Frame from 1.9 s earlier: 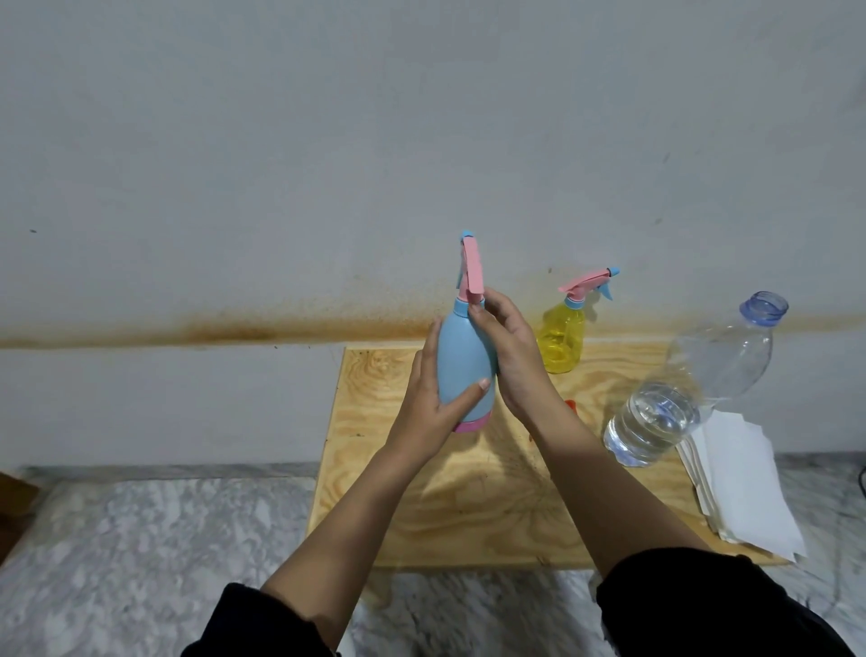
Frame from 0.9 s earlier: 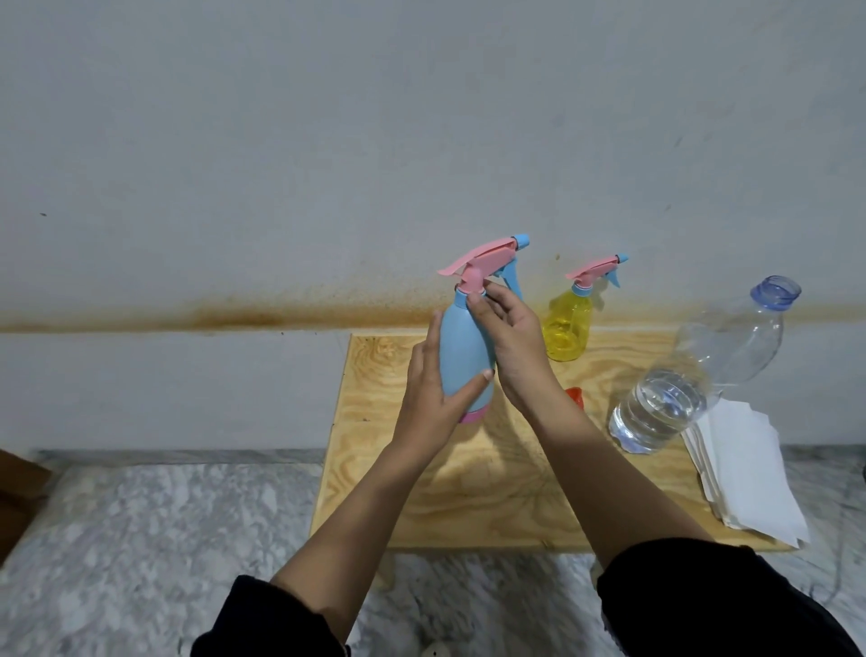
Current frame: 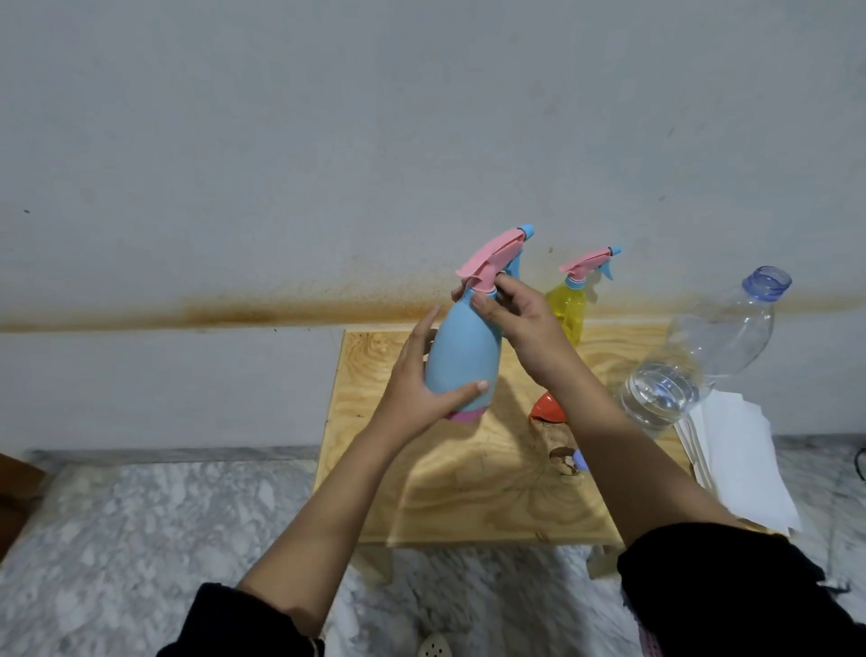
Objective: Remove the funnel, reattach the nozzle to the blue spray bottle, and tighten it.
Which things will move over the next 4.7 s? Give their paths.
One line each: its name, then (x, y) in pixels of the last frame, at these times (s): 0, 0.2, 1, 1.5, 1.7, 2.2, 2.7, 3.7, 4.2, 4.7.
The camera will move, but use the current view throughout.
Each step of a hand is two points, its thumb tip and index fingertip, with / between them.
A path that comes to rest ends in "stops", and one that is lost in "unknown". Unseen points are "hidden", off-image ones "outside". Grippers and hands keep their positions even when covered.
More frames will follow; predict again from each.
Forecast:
blue spray bottle: (464, 355) (462, 351) (454, 426) (471, 487) (472, 501) (485, 496) (484, 496) (497, 467) (500, 401) (483, 315)
pink and blue spray nozzle: (492, 259) (494, 250) (465, 348) (448, 401) (442, 414) (456, 412) (453, 412) (472, 382) (495, 321) (497, 272)
left hand: (489, 382)/(438, 300) (490, 381)/(462, 307) (488, 442)/(421, 388) (499, 500)/(427, 452) (503, 512)/(435, 471) (516, 506)/(449, 464) (513, 505)/(447, 462) (529, 477)/(452, 427) (515, 415)/(460, 363) (490, 339)/(475, 304)
right hand: (469, 294)/(459, 289) (469, 287)/(460, 278) (439, 358)/(455, 351) (428, 399)/(452, 428) (428, 413)/(436, 440) (443, 414)/(449, 440) (440, 421)/(449, 437) (460, 409)/(459, 420) (485, 360)/(478, 347) (480, 295)/(490, 281)

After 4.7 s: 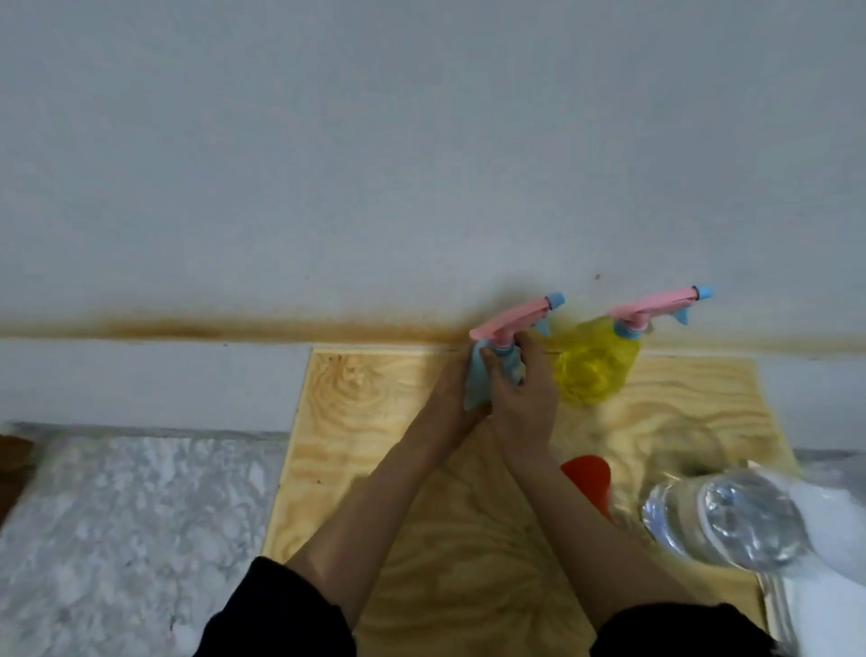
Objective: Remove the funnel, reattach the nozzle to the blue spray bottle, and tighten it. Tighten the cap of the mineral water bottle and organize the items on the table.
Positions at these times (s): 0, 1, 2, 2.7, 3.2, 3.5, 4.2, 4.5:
clear plastic water bottle: (778, 522) (778, 522) (856, 512) (797, 529) (801, 528) (806, 530) (802, 530) (810, 540)
blue bottle cap: hidden hidden (639, 591) outside outside outside outside outside
left hand: (497, 399)/(479, 345) (482, 371)/(475, 343) outside outside outside outside outside outside
right hand: (485, 349)/(501, 329) (512, 376)/(522, 346) (628, 579)/(629, 564) outside outside outside outside outside

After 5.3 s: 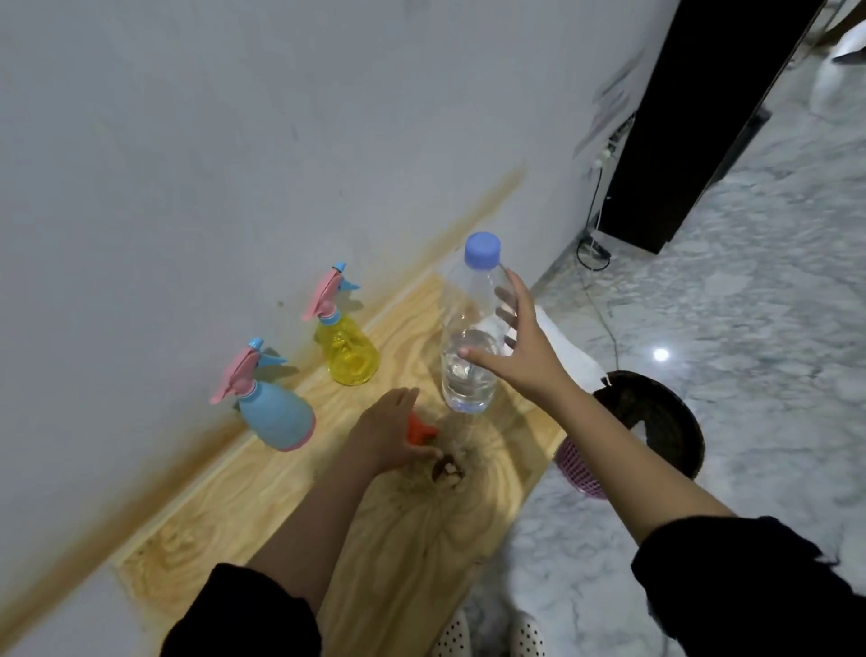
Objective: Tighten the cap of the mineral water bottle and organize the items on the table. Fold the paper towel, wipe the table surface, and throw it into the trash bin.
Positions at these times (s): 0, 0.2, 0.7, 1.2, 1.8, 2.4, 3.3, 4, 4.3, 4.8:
clear plastic water bottle: (475, 329) (476, 323) (471, 320) (451, 265) (422, 214) (413, 206) stops
blue bottle cap: (482, 249) (482, 249) (473, 247) (448, 178) (410, 137) stops
red funnel: (418, 429) (418, 429) (416, 422) (410, 375) (410, 330) (398, 328) (389, 337) stops
white paper towel: (568, 355) (568, 355) (568, 355) (568, 355) (568, 355) (568, 355) (568, 355) (555, 346) (545, 351) (547, 351)
left hand: (443, 450)/(417, 382) (430, 470)/(422, 394) (431, 440)/(409, 406) (426, 379)/(406, 376) (427, 323)/(397, 319) (412, 321)/(378, 315) (479, 314)/(459, 299) (507, 310)/(504, 310) (497, 317)/(499, 321) (499, 315)/(501, 313)
right hand: (460, 349)/(500, 273) (455, 373)/(487, 315) (446, 379)/(487, 324) (433, 333)/(465, 280) (417, 274)/(429, 231) (406, 272)/(415, 223) (522, 278)/(521, 270) (545, 306)/(545, 305) (537, 306)/(534, 307) (526, 318)/(526, 316)

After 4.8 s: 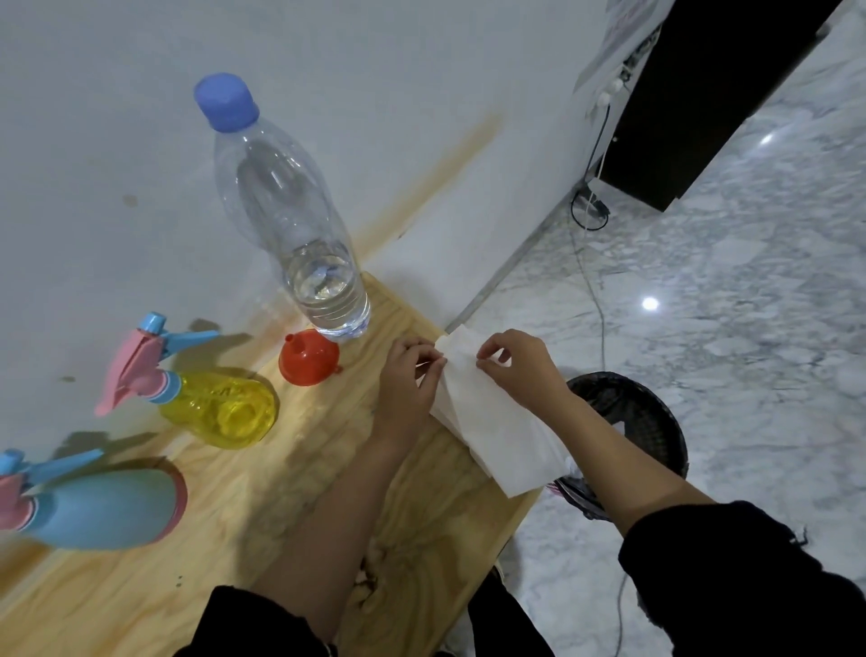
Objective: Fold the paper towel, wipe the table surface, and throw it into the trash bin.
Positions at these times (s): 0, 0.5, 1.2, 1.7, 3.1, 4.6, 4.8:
white paper towel: (501, 413) (505, 417) (499, 428) (380, 429) outside outside outside
white paper towel: hidden hidden hidden (474, 419) (351, 518) stops
left hand: (438, 360)/(440, 357) (438, 361)/(438, 355) (447, 352)/(452, 344) (383, 269)/(416, 256) outside outside outside
right hand: (478, 359)/(479, 355) (461, 356)/(462, 352) (472, 349)/(457, 319) (422, 288)/(416, 273) (76, 643)/(69, 648) (86, 621)/(81, 618) (96, 611)/(90, 600)

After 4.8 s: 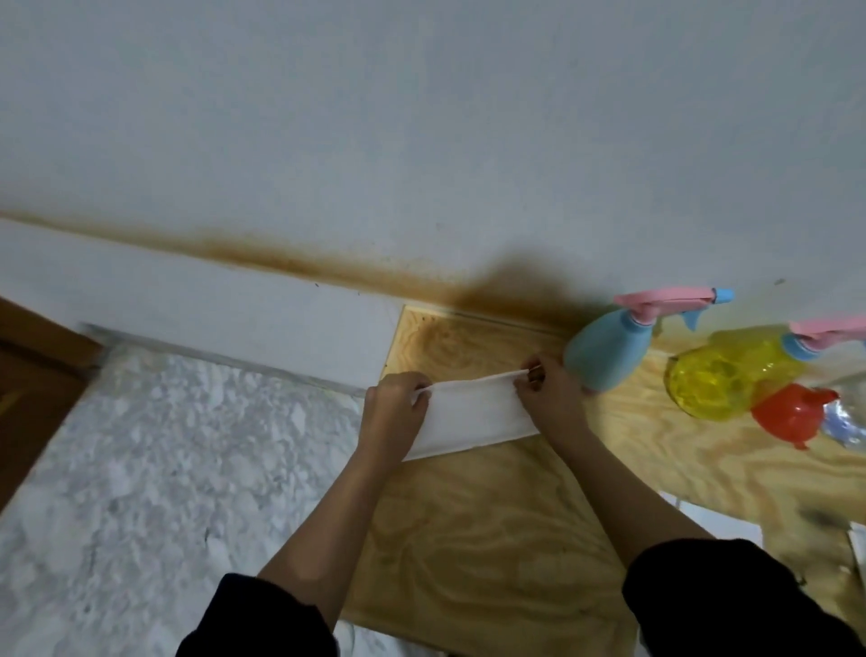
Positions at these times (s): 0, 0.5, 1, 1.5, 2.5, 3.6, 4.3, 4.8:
white paper towel: (470, 415) (467, 410) (465, 412) (465, 412) (435, 415) (437, 403) (435, 435) (445, 496)
white paper towel: (713, 526) (713, 526) (702, 597) (693, 570) (500, 388) (447, 336) (397, 370) (375, 452)
left hand: (421, 389)/(427, 382) (428, 434)/(407, 392) (450, 531)/(416, 473) (450, 531)/(416, 478) (414, 491)/(366, 443) (417, 489)/(374, 448) (386, 512)/(348, 486) (372, 570)/(333, 540)
right hand: (524, 382)/(525, 372) (511, 422)/(520, 374) (650, 567)/(726, 542) (697, 556)/(732, 540) (439, 390)/(509, 354) (420, 355)/(449, 321) (393, 403)/(391, 363) (388, 482)/(377, 454)

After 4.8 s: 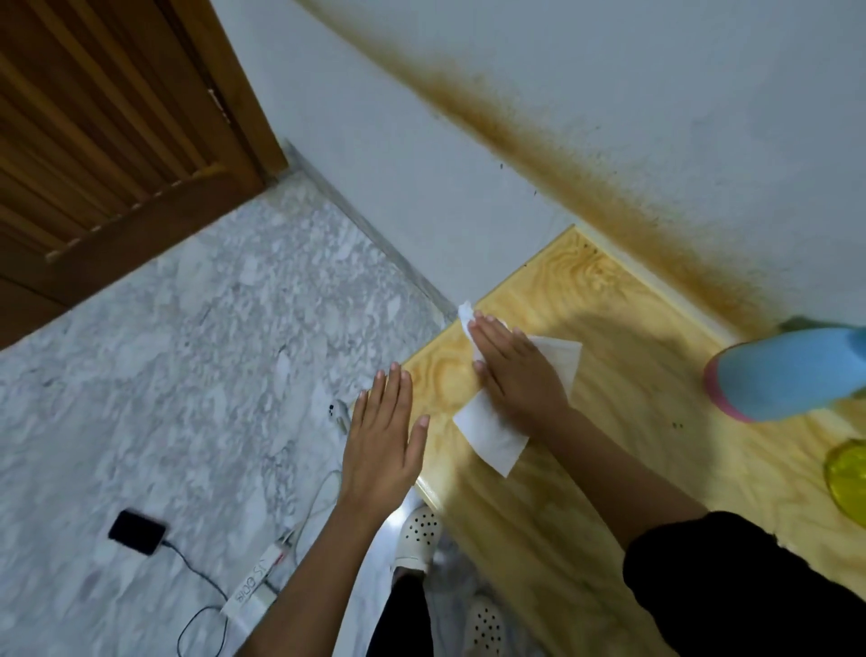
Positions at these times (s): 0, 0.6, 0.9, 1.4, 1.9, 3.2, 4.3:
white paper towel: (514, 404) (571, 527) (611, 610) outside outside outside outside
white paper towel: (474, 329) (515, 448) (585, 507) (591, 594) outside outside outside
left hand: (422, 411)/(401, 372) (437, 434)/(405, 382) (443, 445)/(413, 389) (437, 473)/(428, 412) outside/(579, 606) unknown
right hand: (475, 354)/(473, 334) (534, 473)/(508, 443) (598, 552)/(585, 497) outside/(590, 594) outside/(608, 650) unknown

